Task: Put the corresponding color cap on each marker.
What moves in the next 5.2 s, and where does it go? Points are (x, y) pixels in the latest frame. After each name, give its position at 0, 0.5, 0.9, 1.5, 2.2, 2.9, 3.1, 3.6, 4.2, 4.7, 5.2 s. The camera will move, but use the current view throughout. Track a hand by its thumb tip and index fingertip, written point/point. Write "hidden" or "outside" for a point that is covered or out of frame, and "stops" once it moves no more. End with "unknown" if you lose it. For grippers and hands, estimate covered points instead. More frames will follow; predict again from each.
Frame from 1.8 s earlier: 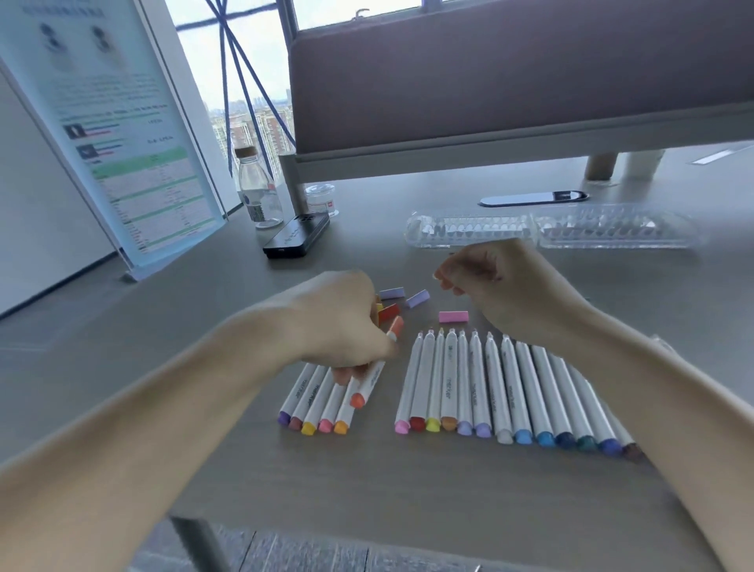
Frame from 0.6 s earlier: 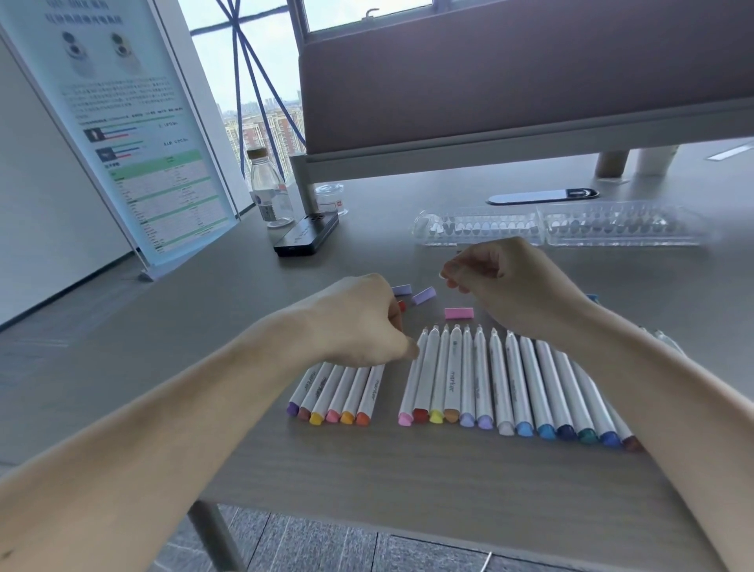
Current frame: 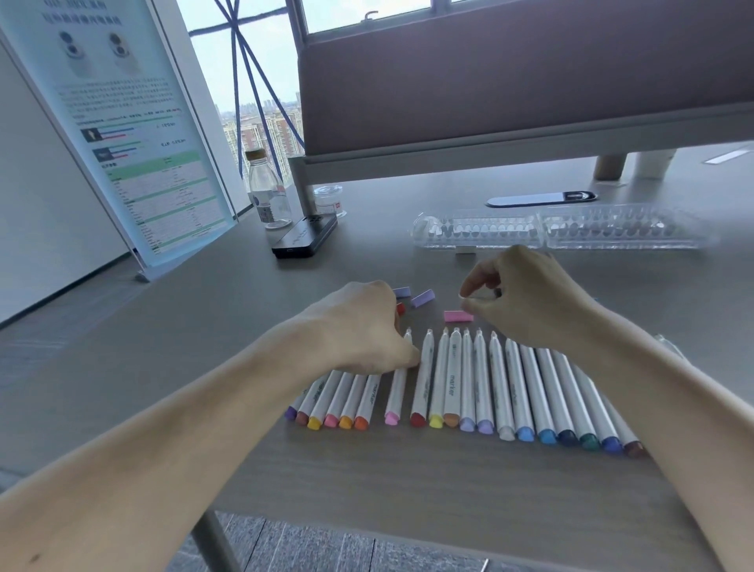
white marker with pink end: (399, 379) (386, 292) (371, 272) (370, 287) (371, 290) (376, 298) (372, 329) (395, 386) (388, 381) stops
pink cap: (457, 316) (455, 316) (448, 286) (438, 288) (436, 288) (429, 281) (425, 291) (413, 339) (398, 334) stops
white marker with red end: (424, 377) (424, 377) (424, 377) (424, 377) (424, 377) (424, 377) (424, 377) (424, 377) (424, 377) (415, 381) (348, 285)
left hand: (418, 350)/(392, 345) (386, 265)/(389, 294) (386, 272)/(391, 270) (394, 288)/(399, 284) (397, 295)/(400, 290) (398, 298)/(396, 297) (411, 306)/(392, 313) (411, 341)/(369, 357) (406, 339)/(378, 351) (423, 349)/(388, 362) (350, 260)/(348, 287)
right hand: (466, 297)/(462, 298) (444, 316)/(463, 316) (452, 287)/(458, 290) (443, 290)/(446, 290) (433, 295)/(427, 293) (427, 285)/(418, 283) (431, 290)/(425, 275) (439, 275)/(436, 273) (439, 277)/(435, 277) (440, 279)/(437, 281) (434, 287)/(429, 284)

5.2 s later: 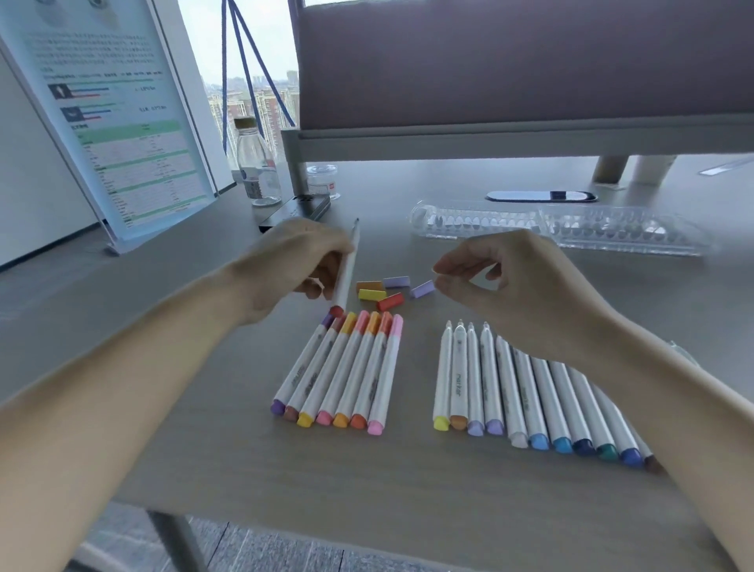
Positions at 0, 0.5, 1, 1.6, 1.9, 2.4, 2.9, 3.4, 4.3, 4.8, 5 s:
white marker with red end: (346, 269) (328, 269) (331, 252) (355, 278) (358, 281) (359, 282) (368, 292) (408, 378) (400, 379) stops
red cap: (390, 302) (396, 302) (417, 273) (428, 284) (423, 287) (421, 286) (420, 274) (420, 325) (410, 325) stops
white marker with yellow end: (444, 375) (444, 375) (444, 375) (444, 375) (444, 375) (444, 375) (444, 375) (444, 375) (444, 375) (429, 374) (429, 379)
left hand: (350, 242)/(347, 271) (332, 245)/(344, 271) (335, 239)/(347, 252) (369, 283)/(380, 276) (376, 289)/(385, 279) (376, 290)/(387, 281) (406, 288)/(384, 294) (424, 340)/(386, 334) (414, 340)/(374, 336) (436, 336)/(397, 337) (442, 338)/(397, 330)
right hand: (441, 276)/(435, 273) (381, 301)/(381, 288) (409, 282)/(410, 278) (426, 289)/(421, 291) (418, 294)/(411, 290) (417, 293)/(411, 288) (439, 241)/(427, 241) (438, 254)/(433, 264) stops

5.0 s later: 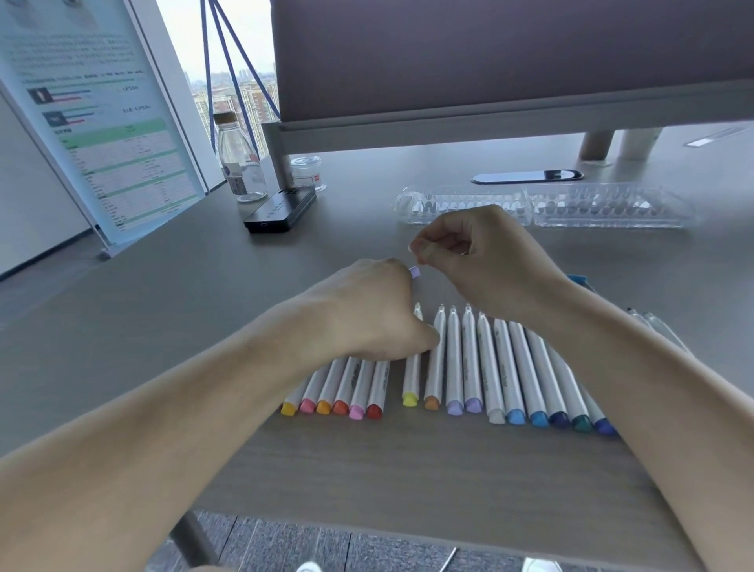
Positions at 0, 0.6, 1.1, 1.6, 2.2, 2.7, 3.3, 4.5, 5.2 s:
white marker with yellow end: (412, 363) (314, 240) (303, 238) (319, 234) (318, 258) (326, 255) (324, 259) (400, 367) (397, 365)
yellow cap: (362, 285) (362, 285) (352, 283) (401, 232) (410, 240) (396, 252) (390, 257) (410, 314) (407, 313)
left hand: (425, 322)/(378, 317) (308, 230)/(323, 249) (303, 225)/(316, 242) (318, 233)/(325, 244) (338, 256)/(340, 258) (344, 258)/(347, 254) (346, 264)/(349, 255) (413, 327)/(375, 330) (436, 323)/(404, 334)
right hand: (414, 243)/(415, 255) (424, 248)/(425, 260) (344, 287)/(353, 280) (391, 229)/(380, 219) (415, 236)/(410, 230) (391, 257)/(390, 255) (389, 262)/(387, 259) (459, 176)/(425, 215) (458, 174)/(421, 218)

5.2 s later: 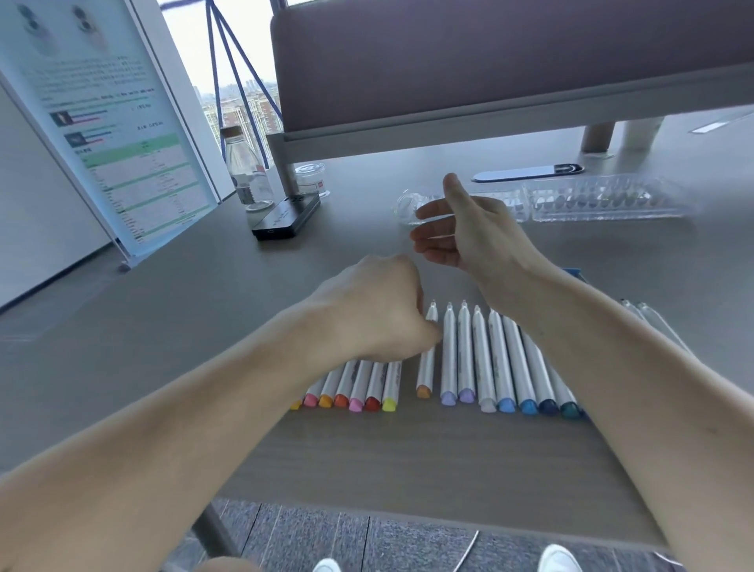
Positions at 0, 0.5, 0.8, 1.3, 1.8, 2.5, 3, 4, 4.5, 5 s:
white marker with tan end: (428, 353) (353, 248) (318, 267) (310, 263) (319, 248) (333, 262) (336, 267) (416, 351) (410, 359) (411, 356)
tan cap: (363, 276) (363, 276) (363, 276) (357, 277) (408, 251) (401, 257) (398, 263) (438, 300) (417, 308) (416, 307)
left hand: (432, 319)/(401, 331) (359, 223)/(347, 261) (325, 246)/(315, 271) (316, 245)/(301, 271) (317, 235)/(323, 249) (344, 259)/(348, 263) (349, 266)/(357, 265) (436, 307)/(396, 327) (410, 313)/(381, 326) (454, 321)/(413, 339)
right hand: (449, 176)/(416, 220) (454, 178)/(427, 210) (406, 233)/(397, 239) (344, 283)/(337, 271) (397, 236)/(386, 247) (404, 254)/(396, 256) (398, 264)/(394, 264) (444, 185)/(423, 213) stops

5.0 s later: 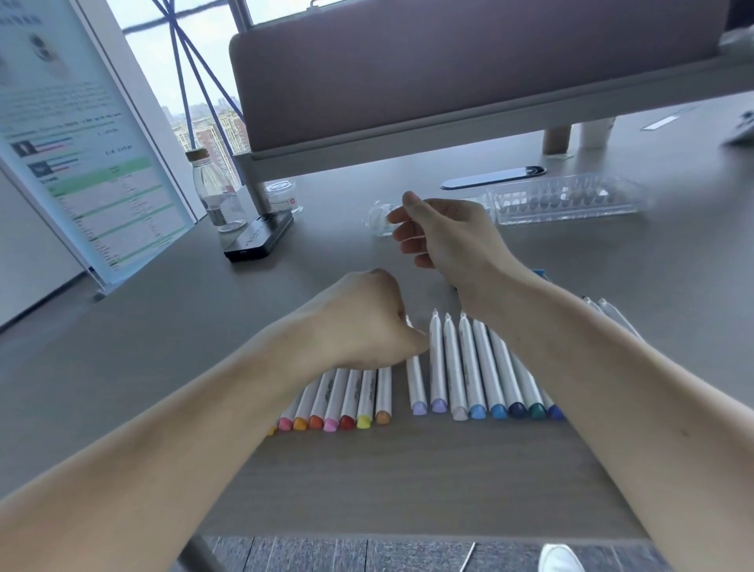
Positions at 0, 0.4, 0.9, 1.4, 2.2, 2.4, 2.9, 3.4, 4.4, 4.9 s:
white marker with periwinkle end: (415, 369) (386, 319) (318, 277) (320, 274) (314, 270) (330, 271) (339, 269) (340, 269) (324, 274) (358, 297)
periwinkle cap: (356, 284) (356, 284) (356, 284) (356, 284) (376, 247) (392, 248) (400, 246) (396, 248) (385, 262) (401, 252)
left hand: (423, 331)/(383, 354) (399, 286)/(378, 319) (317, 259)/(312, 293) (314, 257)/(300, 288) (313, 252)/(314, 272) (325, 258)/(332, 276) (341, 272)/(343, 271) (342, 272)/(343, 272) (353, 270)/(352, 267) (393, 272)/(368, 294)
right hand: (408, 195)/(389, 223) (410, 196)/(389, 224) (390, 256)/(381, 260) (355, 280)/(354, 275) (361, 243)/(351, 249) (392, 241)/(387, 247) (407, 245)/(404, 247) (402, 248)/(396, 249) (387, 265)/(386, 263) (414, 211)/(397, 232)

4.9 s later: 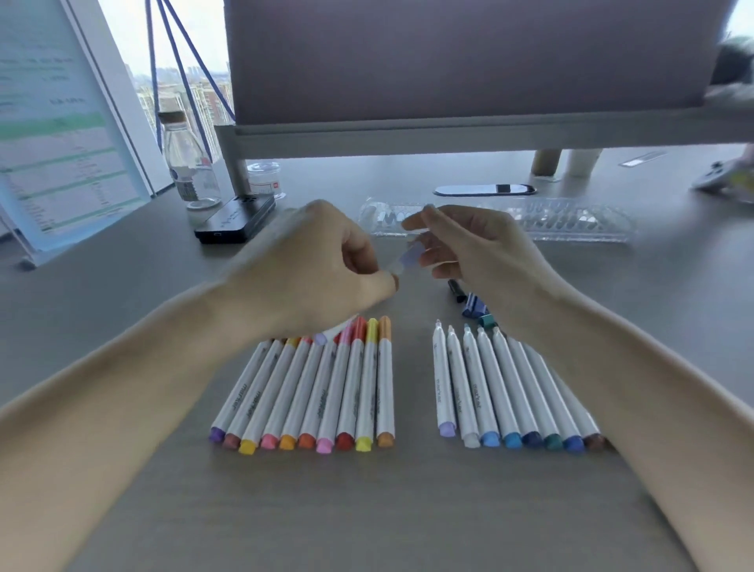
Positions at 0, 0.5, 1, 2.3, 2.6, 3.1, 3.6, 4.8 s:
white marker with periwinkle end: (363, 300) (411, 389) (401, 389) stops
periwinkle cap: (411, 255) (405, 330) hidden (400, 328) (400, 328) (400, 328) (400, 328) hidden
white marker with lavender end: (443, 379) (443, 379) (443, 380) (317, 255) (321, 255) (340, 269) (337, 273) (427, 389)
lavender cap: hidden hidden hidden (372, 289) (394, 257) (418, 252) (398, 269) (435, 332)
left hand: (406, 276)/(375, 298) (423, 345)/(401, 370) (453, 341)/(405, 347) (312, 233)/(326, 257) (325, 241)/(331, 255) (358, 268)/(358, 272) (359, 276)/(365, 272) (434, 338)/(390, 355)
right hand: (430, 211)/(408, 232) (447, 200)/(420, 231) (449, 199)/(420, 232) (360, 294)/(355, 287) (392, 256)/(379, 261) (425, 253)/(411, 252) (408, 270)/(403, 271) (488, 258)/(484, 267)

